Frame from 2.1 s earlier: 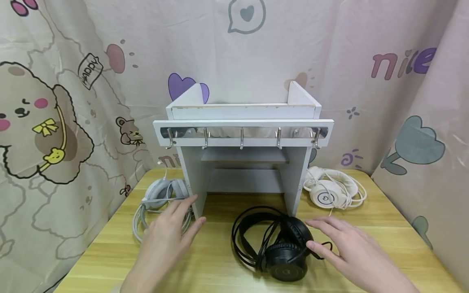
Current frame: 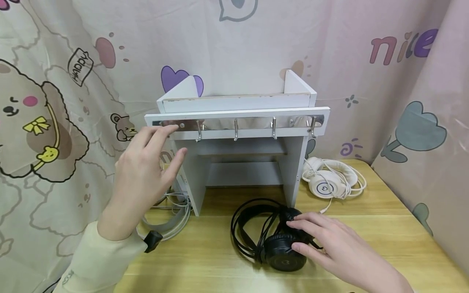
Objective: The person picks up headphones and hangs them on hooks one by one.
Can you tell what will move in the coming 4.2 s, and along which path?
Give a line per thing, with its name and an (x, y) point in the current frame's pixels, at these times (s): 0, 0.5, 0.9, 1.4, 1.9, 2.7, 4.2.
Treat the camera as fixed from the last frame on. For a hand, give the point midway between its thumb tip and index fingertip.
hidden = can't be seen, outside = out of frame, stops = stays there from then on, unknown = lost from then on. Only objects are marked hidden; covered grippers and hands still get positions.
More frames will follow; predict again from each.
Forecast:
left hand: (175, 138) (173, 121) (178, 115) stops
right hand: (285, 238) (287, 233) (289, 231) (291, 228) (293, 227) (294, 224) (253, 197)

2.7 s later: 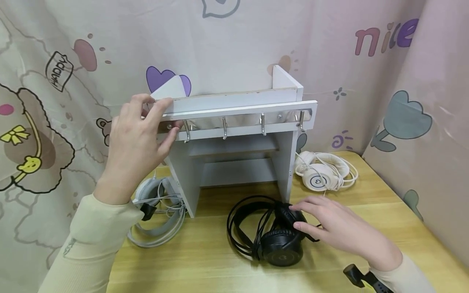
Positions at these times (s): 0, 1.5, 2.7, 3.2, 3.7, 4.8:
black headset: (268, 231) (268, 231) (268, 231) (267, 231) (275, 237) (281, 241)
right hand: (289, 219) (247, 196) (239, 198) (241, 203) (250, 208) (248, 204)

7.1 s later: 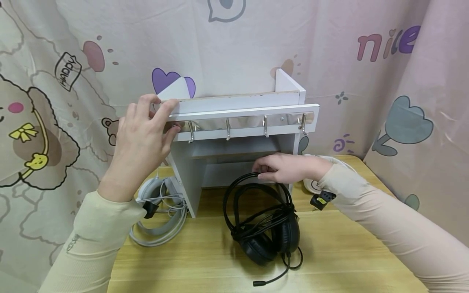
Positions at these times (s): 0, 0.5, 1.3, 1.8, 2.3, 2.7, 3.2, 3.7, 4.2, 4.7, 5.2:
black headset: (263, 220) (265, 220) (270, 219) (273, 217) (272, 211) (273, 209) (276, 207) (280, 202) (287, 198) (292, 192) (296, 186)
right hand: (252, 177) (256, 179) (266, 179) (273, 178) (277, 175) (280, 174) (285, 174) (294, 171) (304, 163) (313, 154) (319, 146)

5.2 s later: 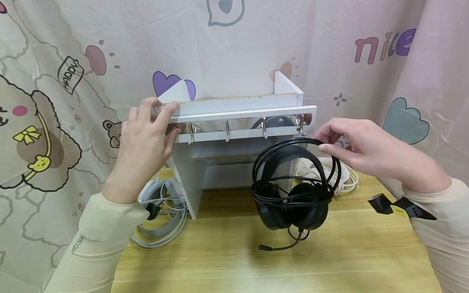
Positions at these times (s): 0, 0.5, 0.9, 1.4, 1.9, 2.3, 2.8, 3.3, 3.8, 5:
black headset: (295, 186) (293, 177) (290, 176) (287, 173) stops
left hand: (171, 116) (171, 116) (171, 116) (171, 116) (172, 116) (171, 116) (171, 116) (171, 116) (171, 116) (160, 113)
right hand: (317, 146) (316, 138) (312, 134) (307, 136) (305, 137) (305, 137) (305, 138) (306, 139) (313, 142) (349, 147)

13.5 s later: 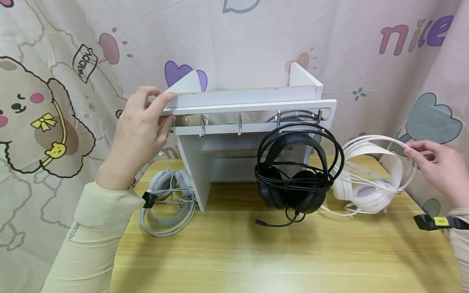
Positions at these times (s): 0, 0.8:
white headset: (372, 177) (384, 177)
right hand: (404, 150) (422, 138)

